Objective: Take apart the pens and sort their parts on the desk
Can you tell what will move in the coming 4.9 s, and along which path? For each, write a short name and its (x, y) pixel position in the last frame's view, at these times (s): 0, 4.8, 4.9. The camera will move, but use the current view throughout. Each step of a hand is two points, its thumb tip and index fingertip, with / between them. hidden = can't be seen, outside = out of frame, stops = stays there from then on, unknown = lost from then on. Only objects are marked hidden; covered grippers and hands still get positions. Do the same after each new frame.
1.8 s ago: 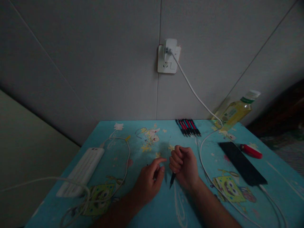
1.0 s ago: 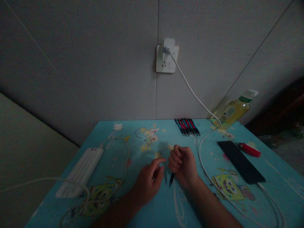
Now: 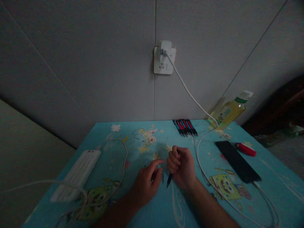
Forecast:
white pen barrel with black clicker: (175, 162) (169, 129) (161, 137)
black pen grip section: (170, 179) (177, 132) (171, 141)
right hand: (178, 148)/(180, 158) (181, 133)/(179, 134) (175, 141)/(173, 143)

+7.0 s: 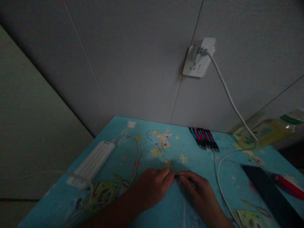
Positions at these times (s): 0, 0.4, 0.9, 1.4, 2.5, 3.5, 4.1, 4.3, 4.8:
white pen barrel with black clicker: (167, 177) (166, 176) (161, 175) (162, 176) (167, 178) stops
right hand: (181, 178)/(175, 175) (181, 180)/(176, 174) (191, 169)/(186, 165) (191, 168)/(186, 161) (182, 179)/(180, 188) (179, 182)/(177, 181) (180, 182)/(176, 181) (179, 183)/(177, 177) (180, 181)/(174, 176)

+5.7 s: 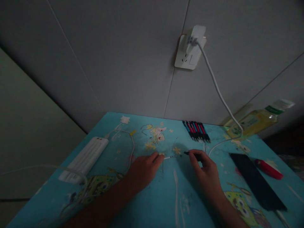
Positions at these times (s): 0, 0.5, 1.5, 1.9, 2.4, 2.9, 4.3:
white pen barrel with black clicker: (152, 161) (152, 163) (152, 159) (154, 160) (155, 174) (153, 174) (151, 168)
thin white ink refill: (166, 158) (167, 161) (165, 154) (168, 154) (182, 164) (169, 160) (164, 156)
left hand: (157, 162)/(162, 159) (157, 163)/(160, 164) (150, 160)/(161, 153) (154, 164)/(165, 158) (169, 184)/(176, 173) (166, 180)/(167, 177) (162, 173)/(164, 169)
right hand: (191, 155)/(189, 153) (192, 155)/(191, 152) (176, 161)/(174, 161) (173, 164)/(168, 155) (181, 160)/(177, 154) (190, 156)/(185, 148) (181, 162)/(178, 160)

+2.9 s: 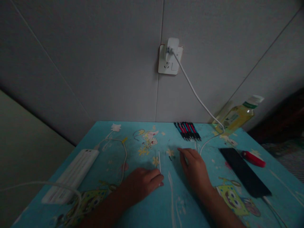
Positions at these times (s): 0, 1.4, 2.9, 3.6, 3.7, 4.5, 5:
white pen barrel with black clicker: (148, 179) (146, 174) (146, 172) (152, 169) (153, 166) (150, 163) (141, 163)
left hand: (160, 184)/(161, 181) (156, 178)/(158, 173) (155, 173)/(156, 172) (158, 171)/(161, 165) (158, 169)/(159, 161) (149, 156)/(142, 152) (144, 151)/(145, 151)
right hand: (182, 156)/(177, 149) (174, 163)/(172, 162) (169, 161)/(164, 156) (162, 169)/(156, 166) (164, 168)/(158, 165) (154, 176)/(152, 174) (161, 171)/(156, 172)

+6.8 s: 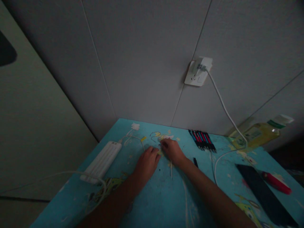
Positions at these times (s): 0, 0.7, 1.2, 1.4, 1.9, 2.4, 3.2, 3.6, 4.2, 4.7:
blue pen with black grip: (194, 139) (194, 138) (195, 138) (194, 138) (195, 142) (193, 147) (178, 175) (176, 176) (175, 177) (173, 177)
left hand: (159, 155)/(160, 153) (158, 154)/(159, 153) (158, 152)/(160, 150) (160, 149)/(162, 146) (160, 150)/(163, 150) (162, 150)/(166, 150) (174, 178)/(179, 171) (174, 181)/(176, 175) stops
right hand: (164, 145)/(160, 144) (200, 147)/(201, 146) (199, 146)/(200, 147) (202, 145)/(201, 147) (206, 153)/(204, 153) (207, 154)/(204, 153) (186, 175)/(184, 181) (184, 181)/(180, 176) (184, 179)/(182, 173) (189, 178)/(185, 176)

